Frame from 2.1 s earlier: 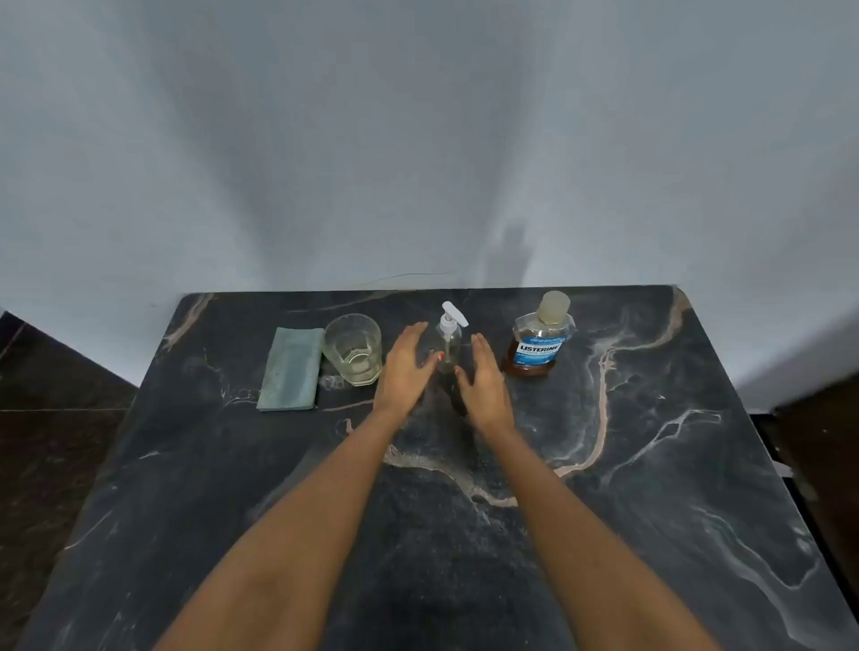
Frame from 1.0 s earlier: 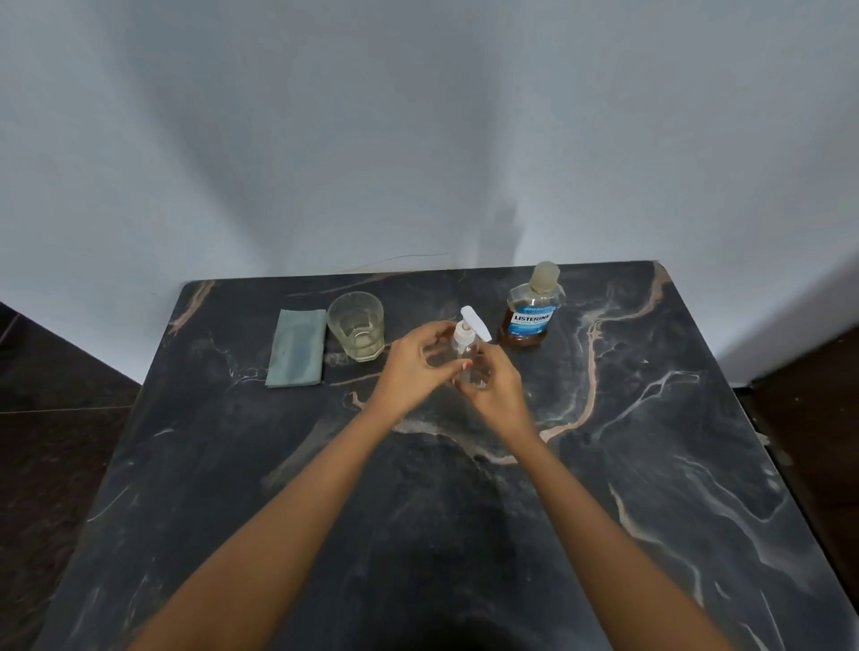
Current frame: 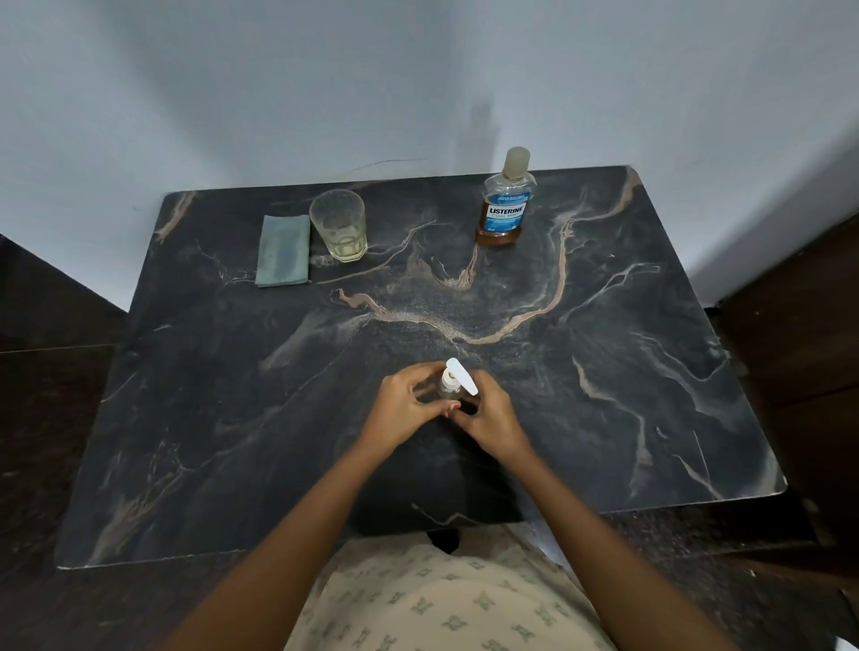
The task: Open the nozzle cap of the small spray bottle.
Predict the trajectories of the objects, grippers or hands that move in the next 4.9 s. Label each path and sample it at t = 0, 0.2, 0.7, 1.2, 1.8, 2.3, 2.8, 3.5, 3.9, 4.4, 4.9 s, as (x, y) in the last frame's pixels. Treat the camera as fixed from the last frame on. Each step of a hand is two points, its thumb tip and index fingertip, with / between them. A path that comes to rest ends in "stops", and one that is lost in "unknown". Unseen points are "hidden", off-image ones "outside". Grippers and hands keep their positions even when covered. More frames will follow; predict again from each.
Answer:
white pump nozzle cap: (455, 377) (453, 383) (453, 382) (454, 380) (453, 374) (446, 376) (452, 382) (455, 375) (456, 364) (538, 330) (564, 420)
right hand: (444, 409)/(454, 388) (443, 414)/(453, 393) (460, 415)/(467, 366) (436, 391)/(443, 373) (440, 399)/(448, 366) (441, 394)/(444, 364) (446, 400)/(447, 367) (429, 397)/(450, 368) (446, 383)/(452, 354) (533, 339)/(559, 302) (561, 424)/(579, 396)

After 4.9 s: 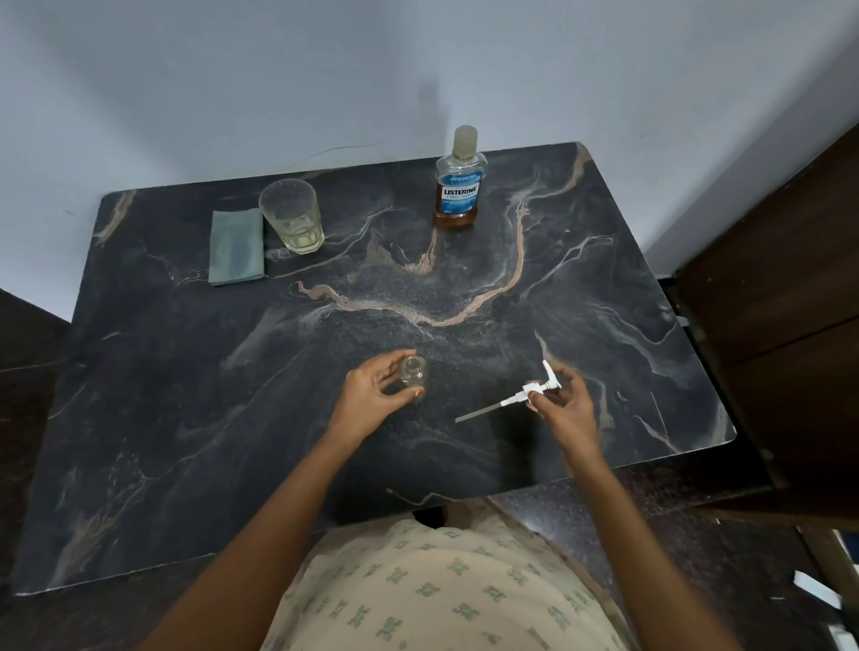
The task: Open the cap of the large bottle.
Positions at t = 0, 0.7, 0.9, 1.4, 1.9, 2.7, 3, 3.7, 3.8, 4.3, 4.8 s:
large Listerine bottle: (459, 191) (459, 191) (459, 191) (459, 191) (459, 191) (459, 191) (459, 191) (488, 261) (492, 280) (495, 327) (497, 329)
translucent bottle cap: (464, 141) (464, 141) (464, 141) (464, 141) (464, 141) (464, 141) (466, 143) (499, 213) (504, 234) (508, 289) (512, 291)
left hand: (420, 396)/(414, 351) (423, 395)/(415, 351) (424, 394)/(417, 348) (413, 392)/(406, 345) (386, 358)/(383, 323) (447, 198)/(433, 158) (450, 188)/(445, 161) (479, 261)/(473, 234) (483, 281)/(478, 254) (490, 328)/(482, 302) (498, 328)/(488, 295)
right hand: (527, 397)/(541, 368) (527, 400)/(541, 386) (529, 399)/(545, 388) (516, 366)/(520, 354) (461, 323)/(462, 308) (461, 197)/(484, 156) (466, 191)/(479, 158) (494, 266)/(506, 223) (499, 285)/(511, 243) (504, 331)/(516, 289) (502, 326)/(516, 280)

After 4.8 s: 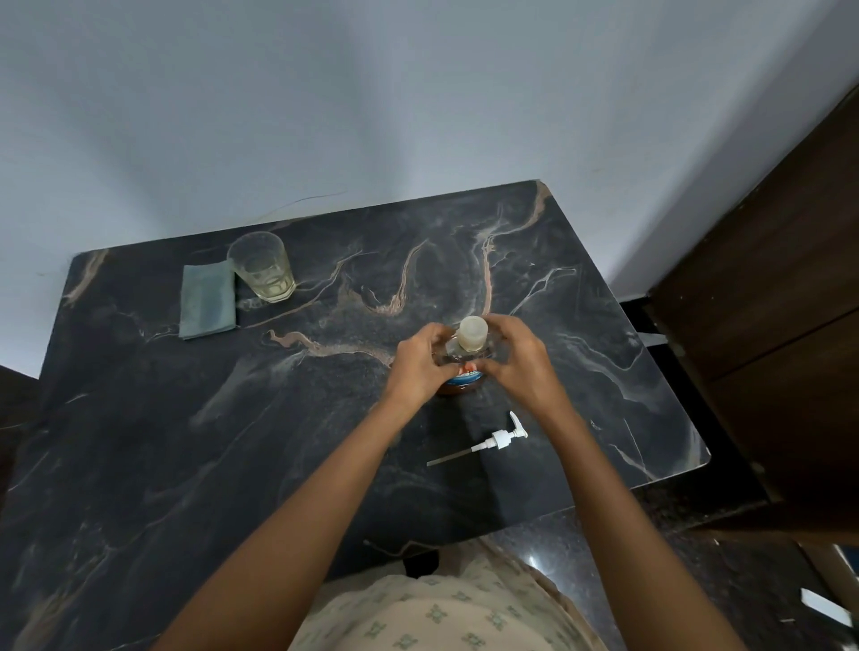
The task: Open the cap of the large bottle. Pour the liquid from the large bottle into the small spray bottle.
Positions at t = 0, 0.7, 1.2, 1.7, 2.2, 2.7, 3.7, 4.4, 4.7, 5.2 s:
translucent bottle cap: (471, 333) (471, 335) (473, 330) (471, 332) (478, 324) (544, 345) hidden (542, 385) stops
left hand: (464, 367)/(453, 335) (465, 364)/(454, 334) (464, 365)/(454, 332) (465, 366)/(454, 333) (465, 365)/(454, 332) (465, 366)/(452, 333) (465, 366)/(449, 330) (432, 363)/(419, 313) (382, 447)/(374, 371) (398, 438)/(391, 397)
right hand: (467, 365)/(478, 320) (466, 340)/(454, 323) (463, 337)/(456, 314) (468, 343)/(449, 322) (479, 329)/(457, 310) (529, 342)/(531, 333) (489, 387)/(510, 343) (459, 375)/(469, 336) stops

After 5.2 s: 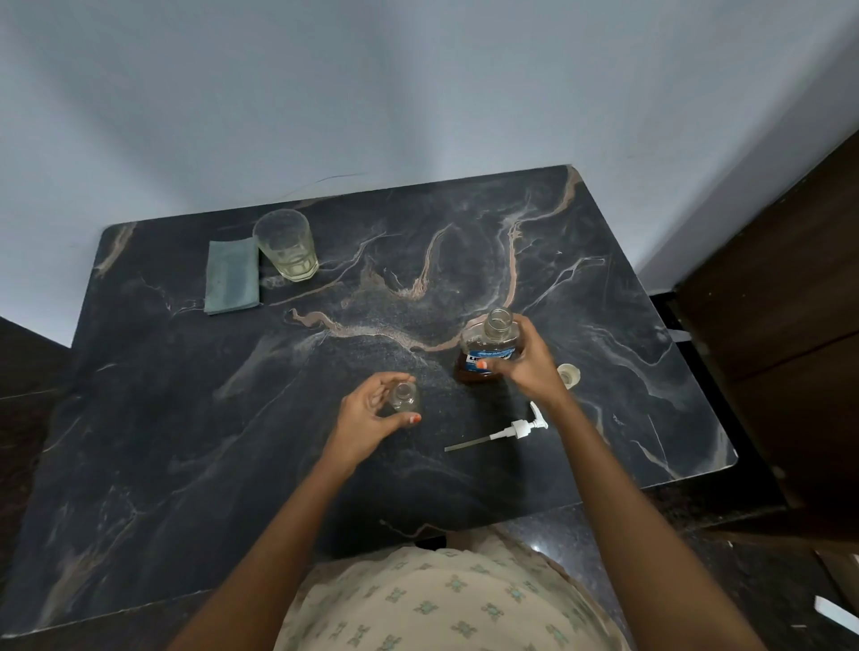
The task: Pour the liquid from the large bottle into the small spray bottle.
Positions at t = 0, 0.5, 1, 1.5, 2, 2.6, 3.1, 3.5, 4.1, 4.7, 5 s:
small clear bottle: (403, 401) (410, 371) (419, 323) (416, 314) stops
large Listerine bottle: (489, 349) (485, 347) (499, 288) (504, 249) (507, 239) (510, 235) (511, 230) (515, 229) (517, 224) stops
left hand: (418, 422)/(413, 381) (429, 381)/(418, 336) (442, 341)/(426, 292) (443, 325)/(426, 271) stops
right hand: (477, 364)/(494, 320) (471, 363)/(487, 327) (486, 306)/(498, 264) (493, 259)/(487, 226) (502, 247)/(485, 216) (502, 243)/(484, 217) (503, 235)/(487, 212) (513, 237)/(490, 209) (515, 234)/(490, 208) (511, 226)/(491, 202) (513, 226)/(489, 200)

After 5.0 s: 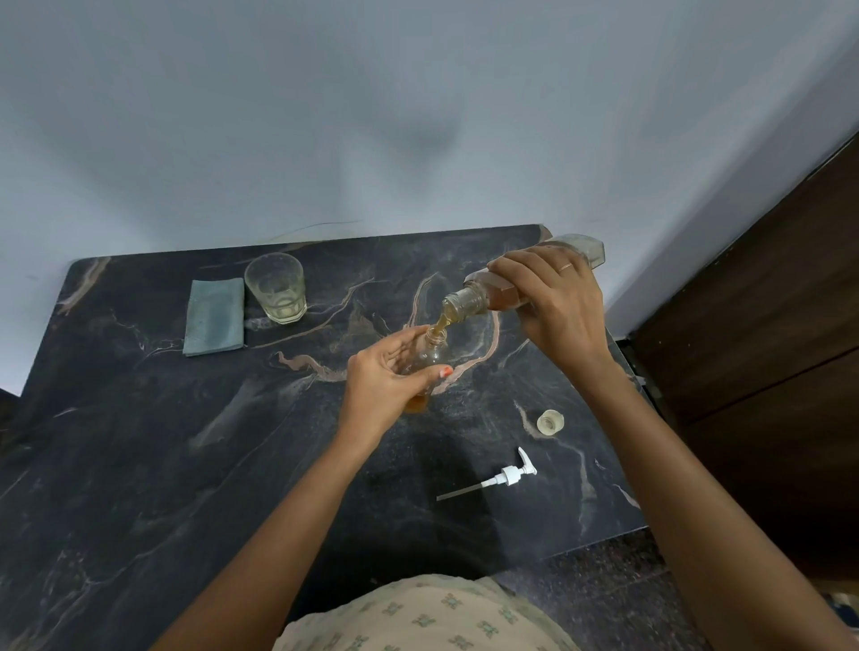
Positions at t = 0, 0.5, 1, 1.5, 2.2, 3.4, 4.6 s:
large Listerine bottle: (522, 278) (524, 276) (524, 275) (525, 274) (525, 273) (527, 274) (510, 305)
right hand: (515, 284)/(496, 261) (516, 281)/(498, 259) (520, 280)/(498, 258) (517, 276)/(499, 257) (519, 276)/(498, 257) (522, 276)/(499, 257) (505, 315)/(495, 284)

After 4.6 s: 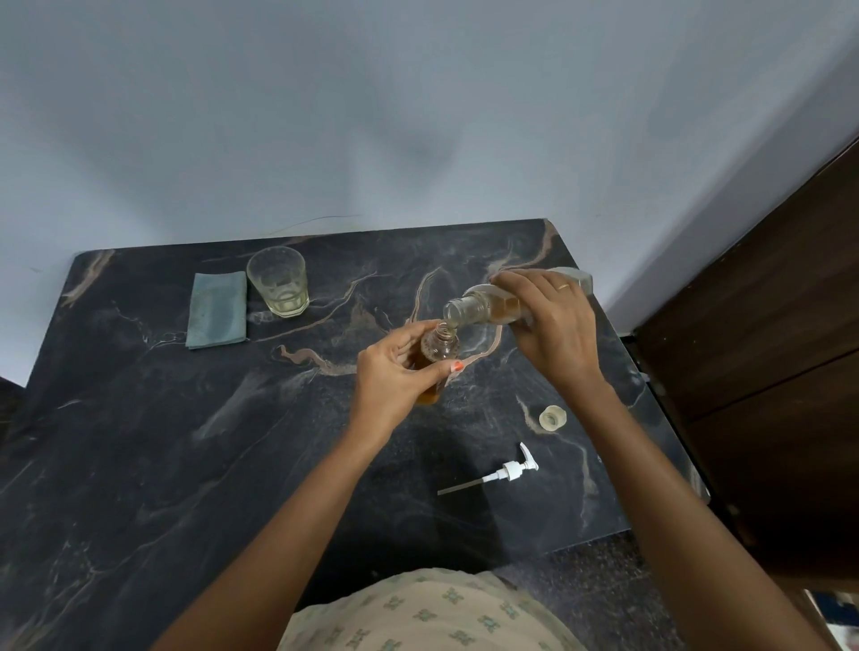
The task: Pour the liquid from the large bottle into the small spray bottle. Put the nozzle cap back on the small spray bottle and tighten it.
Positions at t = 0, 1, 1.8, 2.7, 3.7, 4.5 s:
small clear bottle: (435, 362) (409, 419) (410, 426) stops
white pump nozzle cap: (509, 470) (509, 470) (509, 470) (520, 421) (413, 407) (414, 409)
large Listerine bottle: (513, 299) (502, 395) stops
left hand: (460, 368)/(445, 321) (425, 438)/(415, 400) (426, 447)/(415, 409) stops
right hand: (507, 309)/(498, 278) (493, 414)/(508, 371) (526, 449)/(545, 446) (513, 417)/(540, 400) (410, 423)/(415, 392) (412, 427)/(409, 400)

